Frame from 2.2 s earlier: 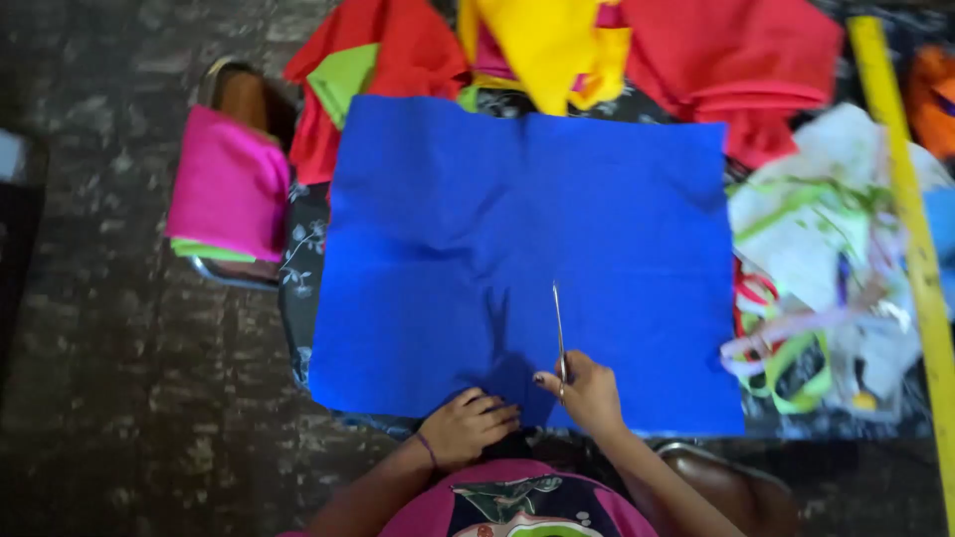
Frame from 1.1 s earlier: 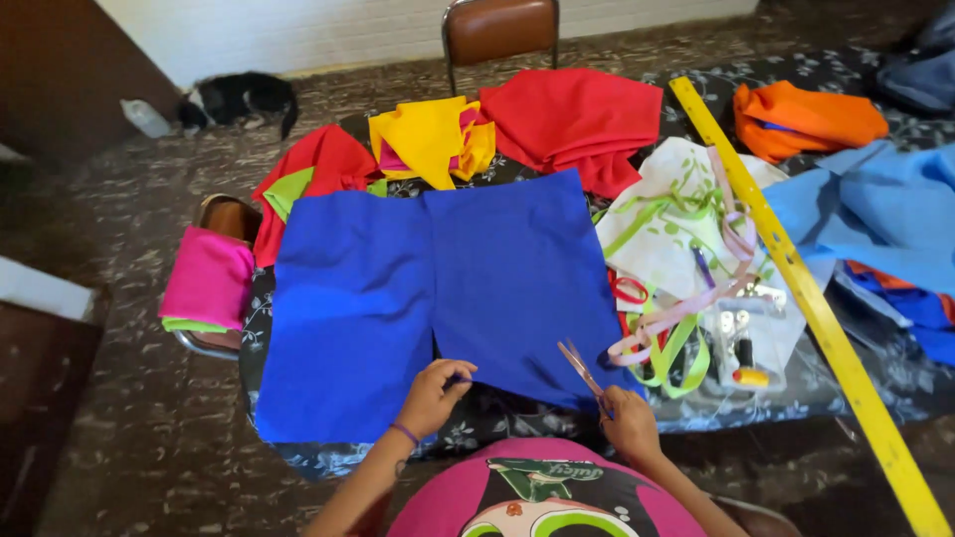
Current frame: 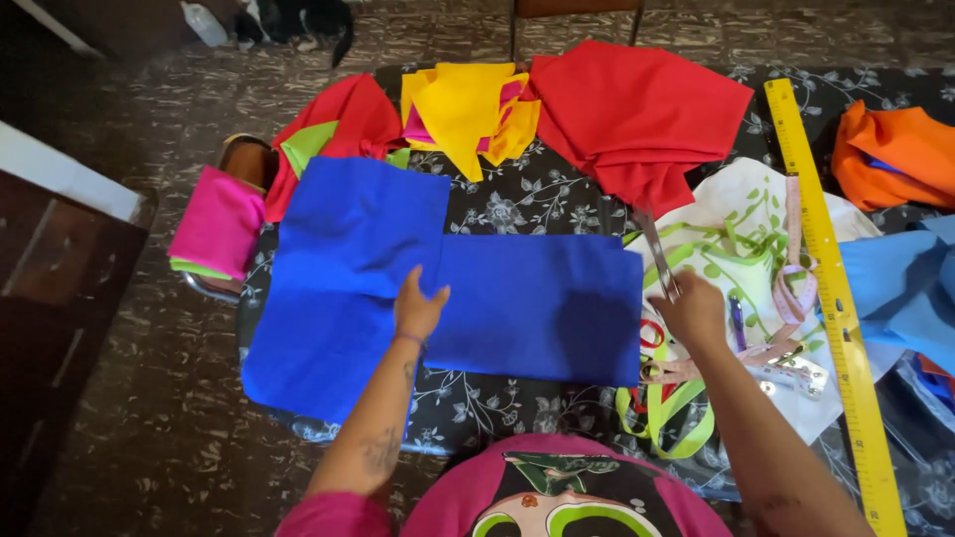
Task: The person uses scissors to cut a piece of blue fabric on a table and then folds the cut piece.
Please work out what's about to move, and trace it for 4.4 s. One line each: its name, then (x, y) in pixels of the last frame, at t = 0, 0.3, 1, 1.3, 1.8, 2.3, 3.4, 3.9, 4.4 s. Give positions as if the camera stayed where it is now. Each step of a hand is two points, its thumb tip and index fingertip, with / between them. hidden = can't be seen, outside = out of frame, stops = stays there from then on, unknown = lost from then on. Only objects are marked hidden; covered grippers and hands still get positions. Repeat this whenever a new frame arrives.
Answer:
metal scissors: (660, 261) (687, 313) (663, 324) stops
blue fabric piece: (534, 306) (532, 310) (522, 326) (512, 358) (500, 366) (481, 363) (286, 225) (320, 276) (332, 288)
left hand: (448, 285)/(420, 267) (448, 349)/(424, 348) (522, 361)/(527, 357) (455, 382)/(429, 396) (444, 326)/(427, 308) (444, 349)/(449, 285) (156, 306)/(157, 299) (242, 383)/(248, 377) (264, 381)/(248, 376)
right hand: (649, 302)/(671, 294) (680, 353)/(698, 344) (582, 384)/(568, 351) (575, 412)/(576, 398) (553, 326)/(563, 299) (504, 332)/(510, 322) (415, 308)/(410, 300) (410, 396)/(403, 391) (397, 388)/(430, 378)

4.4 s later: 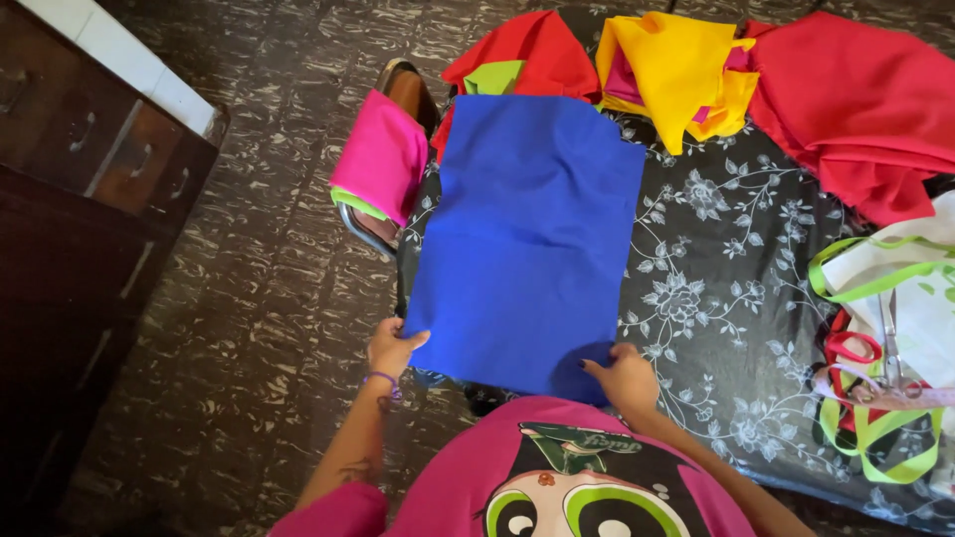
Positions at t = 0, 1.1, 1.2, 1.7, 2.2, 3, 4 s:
blue fabric piece: (525, 246) outside outside outside outside outside outside
blue fabric piece: hidden (850, 205) (857, 236) (938, 170) (921, 162) (880, 201) (816, 211)
left hand: (430, 332)/(403, 323) (728, 54)/outside outside outside outside (934, 44)/(934, 33) outside
right hand: (584, 362)/(614, 357) outside outside outside outside outside outside

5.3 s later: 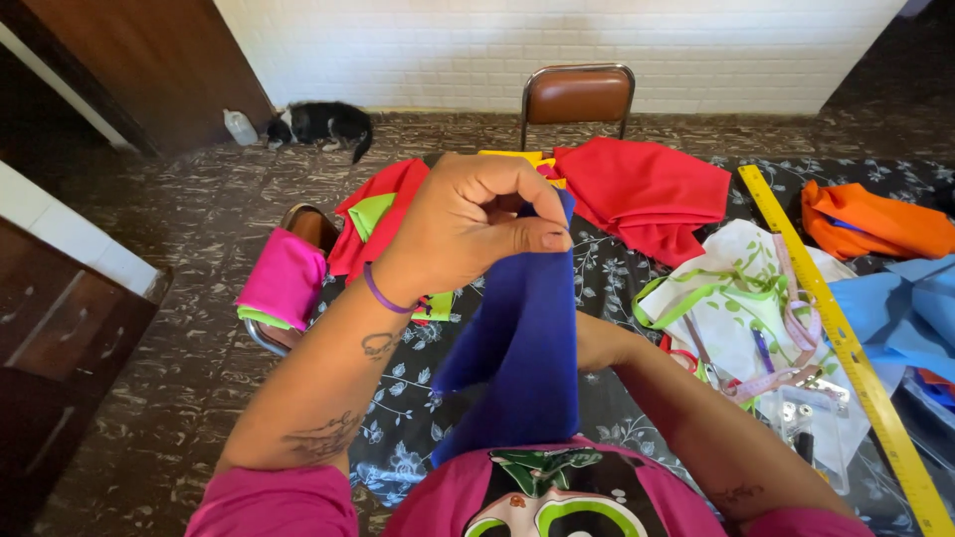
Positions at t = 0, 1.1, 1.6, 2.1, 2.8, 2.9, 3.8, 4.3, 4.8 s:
blue fabric piece: (522, 336) (564, 232) (586, 217) (588, 273) (539, 308) (541, 305) (539, 321) (551, 227) (550, 258)
blue fabric piece: (522, 336) (564, 232) (587, 225) (588, 273) (539, 308) (541, 305) (546, 340) (561, 237) (563, 278)
left hand: (569, 238)/(556, 228) (453, 142)/(444, 152) (420, 139)/(404, 142) (455, 142)/(447, 138) (490, 235)/(475, 213) (490, 248)/(468, 219) (452, 390)/(460, 390) (447, 177)/(450, 165) (449, 317)/(447, 320)
right hand: (570, 333)/(544, 326) (760, 198)/(770, 184) (852, 164)/(844, 162) (744, 155)/(756, 136) (630, 239)/(628, 221) (635, 254)/(635, 231) (654, 453)/(636, 445) (719, 256)/(714, 238) (662, 381)/(662, 366)

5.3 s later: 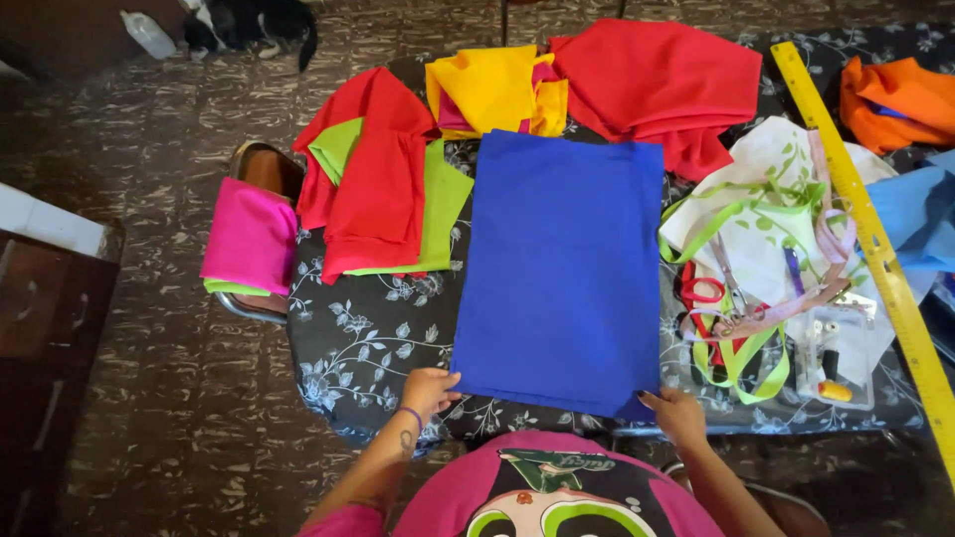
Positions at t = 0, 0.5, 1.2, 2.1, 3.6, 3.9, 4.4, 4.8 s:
blue fabric piece: (561, 276) (545, 301) stops
blue fabric piece: (561, 273) (560, 280) (561, 277) (599, 130) (643, 34) (601, 131) (568, 264) (568, 275)
left hand: (462, 373)/(450, 372) (464, 371)/(452, 364) (462, 374)/(455, 372) (429, 102)/(426, 106) (439, 43)/(434, 47) (461, 219)/(454, 225) (469, 339)/(463, 342) (463, 368)/(454, 364)
right hand: (638, 396)/(648, 405) (635, 397)/(652, 389) (633, 400)/(642, 408) (783, 199)/(779, 216) (864, 104)/(866, 122) (720, 262)/(709, 280) (658, 369)/(655, 376) (636, 404)/(643, 407)

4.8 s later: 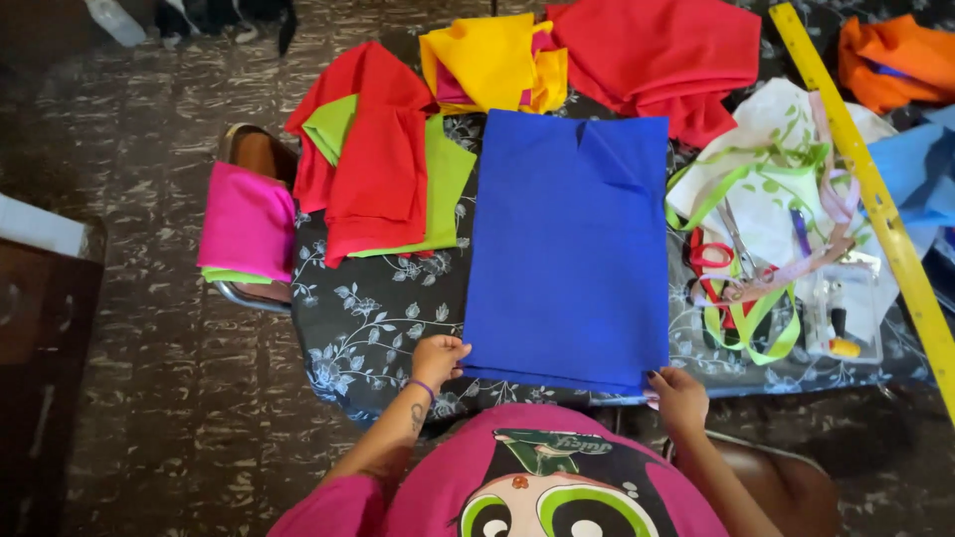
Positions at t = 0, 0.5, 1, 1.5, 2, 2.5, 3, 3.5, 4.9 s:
left hand: (470, 347)/(461, 344) (467, 360)/(458, 351) (462, 357)/(463, 341) (465, 353)/(469, 361) (488, 329)/(488, 330) (569, 260)/(549, 215) (571, 261)/(549, 217) (575, 374)/(575, 316) (540, 380)/(544, 322)
right hand: (643, 373)/(649, 376) (642, 383)/(651, 385) (646, 378)/(661, 374) (628, 258)/(633, 246) (633, 179)/(649, 149) (595, 166)/(615, 135) (700, 228)/(706, 213) (651, 376)/(656, 356) (760, 263)/(751, 251)

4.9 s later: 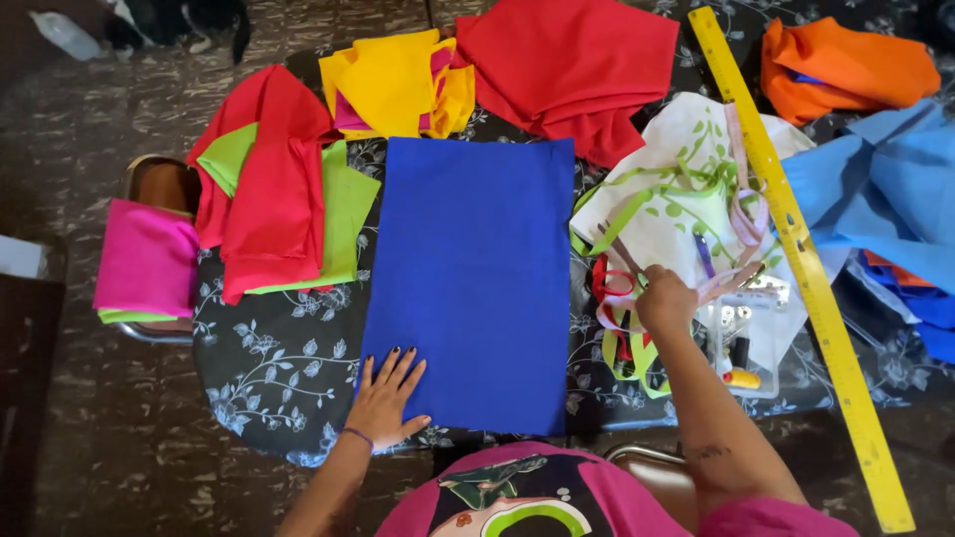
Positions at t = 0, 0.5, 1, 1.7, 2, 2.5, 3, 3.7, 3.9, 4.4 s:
metal scissors: (630, 261) (684, 288) (659, 436) (556, 492) (547, 490) (549, 459) (549, 454) (553, 433) stops
left hand: (431, 415)/(426, 360) (483, 459)/(508, 417) (476, 449)/(512, 425) (493, 451)/(529, 437) (495, 448)/(523, 432) (492, 445)/(526, 434) (490, 447)/(527, 433) stops
right hand: (652, 292)/(647, 278) (675, 289)/(722, 268) (649, 448)/(656, 429) (533, 524)/(543, 520) (522, 520)/(533, 514) (526, 479)/(532, 478) (526, 477)/(533, 481) (533, 452)/(537, 456) stops

